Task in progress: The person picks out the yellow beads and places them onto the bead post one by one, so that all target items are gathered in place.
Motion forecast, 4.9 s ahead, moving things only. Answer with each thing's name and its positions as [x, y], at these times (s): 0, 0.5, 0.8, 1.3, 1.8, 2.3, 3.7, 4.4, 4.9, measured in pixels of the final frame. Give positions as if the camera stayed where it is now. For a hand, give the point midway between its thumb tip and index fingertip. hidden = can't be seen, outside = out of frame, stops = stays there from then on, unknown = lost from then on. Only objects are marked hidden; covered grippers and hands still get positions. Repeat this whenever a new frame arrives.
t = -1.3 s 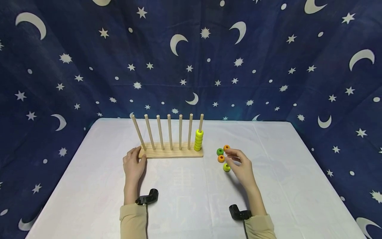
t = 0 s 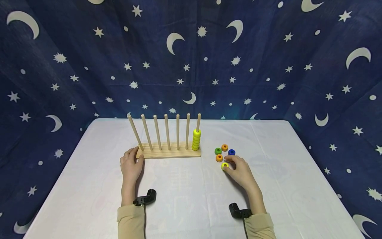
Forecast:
yellow wooden bead: [225, 166] [225, 166] [225, 166] [225, 165] [224, 160] [222, 152] [216, 130] [217, 120] [212, 113]
right hand: [226, 164] [226, 167] [225, 167] [225, 166] [225, 161] [222, 152] [216, 130] [218, 120] [212, 112]

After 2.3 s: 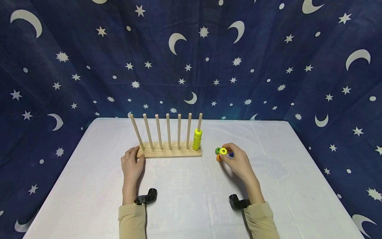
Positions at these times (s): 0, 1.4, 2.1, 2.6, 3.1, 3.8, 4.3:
yellow wooden bead: [223, 151] [218, 130] [219, 120] [214, 113] [208, 111] [201, 113] [201, 113]
right hand: [223, 152] [218, 130] [219, 119] [214, 112] [207, 110] [201, 113] [201, 113]

